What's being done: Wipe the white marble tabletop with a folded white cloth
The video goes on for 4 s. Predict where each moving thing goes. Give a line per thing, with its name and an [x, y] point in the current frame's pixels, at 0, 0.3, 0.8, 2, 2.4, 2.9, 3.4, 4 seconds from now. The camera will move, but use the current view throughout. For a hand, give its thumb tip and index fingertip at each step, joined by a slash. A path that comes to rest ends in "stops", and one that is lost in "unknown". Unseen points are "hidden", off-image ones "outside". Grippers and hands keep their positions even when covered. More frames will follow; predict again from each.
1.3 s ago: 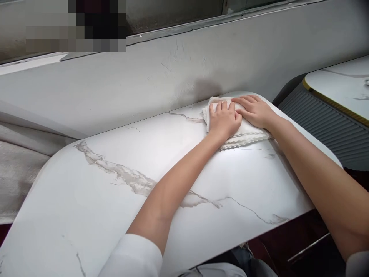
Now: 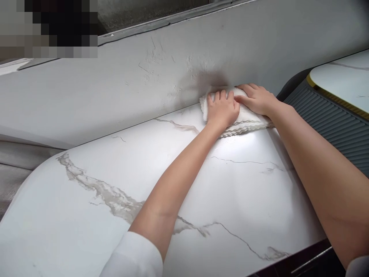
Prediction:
folded white cloth: [235, 112] [255, 123] [301, 180] [295, 184] [265, 147] [245, 124] [234, 114] [224, 115]
left hand: [233, 100]/[233, 96] [255, 113]/[250, 105] [310, 170]/[296, 147] [304, 175]/[293, 153] [267, 136]/[262, 124] [243, 114]/[244, 107] [232, 103]/[232, 100] [221, 103]/[222, 100]
right hand: [235, 97]/[235, 90] [254, 108]/[253, 99] [305, 158]/[298, 138] [298, 162]/[292, 140] [267, 129]/[262, 113] [245, 108]/[242, 98] [233, 100]/[238, 89] [227, 96]/[228, 90]

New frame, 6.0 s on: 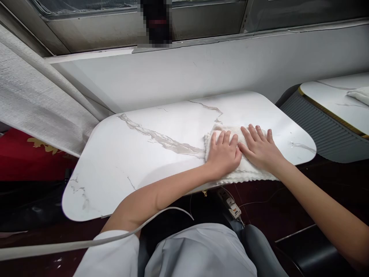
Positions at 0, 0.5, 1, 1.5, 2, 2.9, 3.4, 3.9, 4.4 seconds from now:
folded white cloth: [238, 155] [220, 125] [216, 111] [215, 108] [208, 111] [215, 145] [207, 166] [187, 161] [179, 134]
left hand: [238, 147]/[236, 135] [219, 114]/[217, 109] [214, 101]/[213, 98] [213, 97]/[211, 96] [206, 101]/[205, 97] [214, 137]/[211, 126] [209, 158]/[205, 143] [184, 152]/[183, 139] [175, 125]/[176, 117]
right hand: [238, 143]/[240, 126] [221, 114]/[221, 106] [217, 101]/[217, 95] [215, 97]/[217, 91] [209, 101]/[210, 95] [217, 134]/[218, 123] [210, 154]/[211, 139] [187, 148]/[187, 134] [179, 122]/[181, 114]

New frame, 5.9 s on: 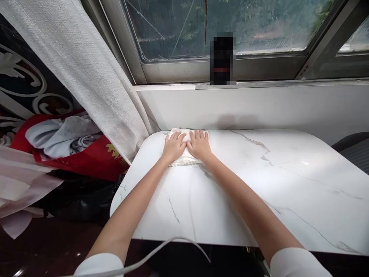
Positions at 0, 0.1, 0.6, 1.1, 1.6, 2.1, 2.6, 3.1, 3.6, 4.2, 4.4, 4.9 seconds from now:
folded white cloth: [187, 148] [187, 151] [184, 190] [167, 215] [167, 167] [168, 143] [164, 140] [155, 163] [150, 201] [167, 193] [175, 172] [194, 141]
left hand: [183, 141]/[186, 135] [184, 145]/[186, 138] [180, 182]/[184, 169] [162, 205]/[169, 186] [164, 160]/[168, 152] [164, 137]/[168, 132] [160, 134]/[163, 131] [150, 155]/[155, 150] [143, 192]/[147, 179] [161, 183]/[163, 171] [170, 164]/[172, 156] [191, 134]/[193, 129]
right hand: [188, 141]/[190, 132] [190, 144]/[192, 135] [183, 186]/[184, 167] [165, 213]/[167, 186] [167, 163]/[169, 150] [166, 139]/[169, 132] [162, 136]/[165, 130] [152, 159]/[157, 148] [146, 198]/[150, 178] [165, 188]/[164, 171] [175, 167]/[172, 155] [195, 136]/[192, 129]

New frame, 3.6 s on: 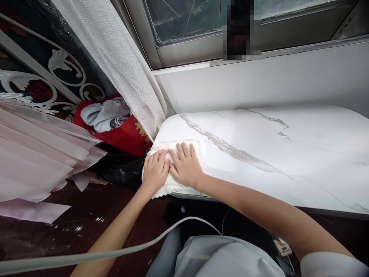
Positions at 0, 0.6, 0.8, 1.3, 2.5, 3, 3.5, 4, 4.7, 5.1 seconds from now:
folded white cloth: [172, 168] [185, 163] [191, 148] [208, 121] [222, 166] [247, 175] [245, 142] [246, 121] [248, 119] [256, 124]
left hand: [166, 160]/[168, 152] [180, 154]/[181, 146] [186, 140]/[188, 134] [205, 114]/[206, 110] [218, 157]/[219, 146] [245, 165]/[242, 152] [242, 132]/[242, 125] [243, 113]/[243, 109] [246, 110]/[245, 107] [253, 117]/[251, 112]
right hand: [169, 165]/[170, 150] [184, 158]/[182, 145] [191, 142]/[188, 133] [209, 116]/[206, 110] [223, 161]/[218, 146] [249, 171]/[242, 153] [249, 133]/[241, 126] [248, 111]/[242, 110] [250, 109]/[245, 106] [257, 117]/[252, 112]

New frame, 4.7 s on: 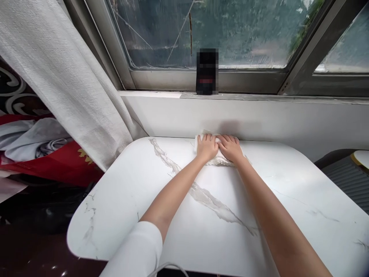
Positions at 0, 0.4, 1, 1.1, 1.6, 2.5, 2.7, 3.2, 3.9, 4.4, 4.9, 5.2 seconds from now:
folded white cloth: [218, 151] [224, 158] [242, 201] [247, 211] [267, 223] [249, 156] [250, 154] [258, 157] [282, 190] [295, 233] [273, 233] [254, 205]
left hand: [215, 142]/[215, 138] [220, 150]/[220, 144] [240, 191]/[235, 175] [246, 202]/[240, 182] [270, 215]/[261, 191] [247, 147]/[246, 142] [249, 144]/[246, 141] [257, 148]/[253, 142] [287, 183]/[278, 168] [302, 227]/[289, 199] [276, 224]/[267, 197] [255, 196]/[249, 178]
right hand: [219, 142]/[216, 137] [225, 151]/[221, 145] [243, 190]/[235, 175] [249, 200]/[240, 182] [271, 211]/[259, 189] [251, 147]/[245, 141] [252, 144]/[247, 139] [260, 148]/[254, 142] [288, 183]/[278, 170] [300, 226]/[292, 198] [276, 221]/[266, 194] [257, 195]/[249, 178]

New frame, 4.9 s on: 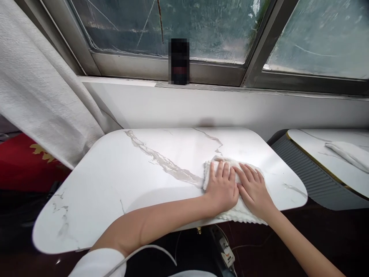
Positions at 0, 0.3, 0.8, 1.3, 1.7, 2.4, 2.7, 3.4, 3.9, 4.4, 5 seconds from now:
folded white cloth: [236, 191] [224, 175] [208, 146] [201, 138] [198, 138] [197, 169] [199, 186] [180, 192] [168, 160] [172, 145] [172, 145]
left hand: [238, 183]/[232, 167] [224, 168]/[220, 156] [207, 139]/[207, 134] [199, 130]/[200, 126] [195, 132]/[195, 127] [194, 162]/[195, 152] [197, 178]/[196, 165] [175, 183]/[177, 169] [162, 155]/[166, 147] [165, 139]/[168, 134] [165, 139]/[168, 134]
right hand: [238, 182]/[231, 165] [226, 167]/[220, 156] [211, 140]/[207, 134] [203, 130]/[200, 125] [199, 132]/[196, 127] [199, 161]/[195, 151] [200, 177]/[196, 164] [180, 181]/[177, 167] [170, 153]/[168, 147] [185, 74]/[187, 69] [182, 70]/[188, 72]

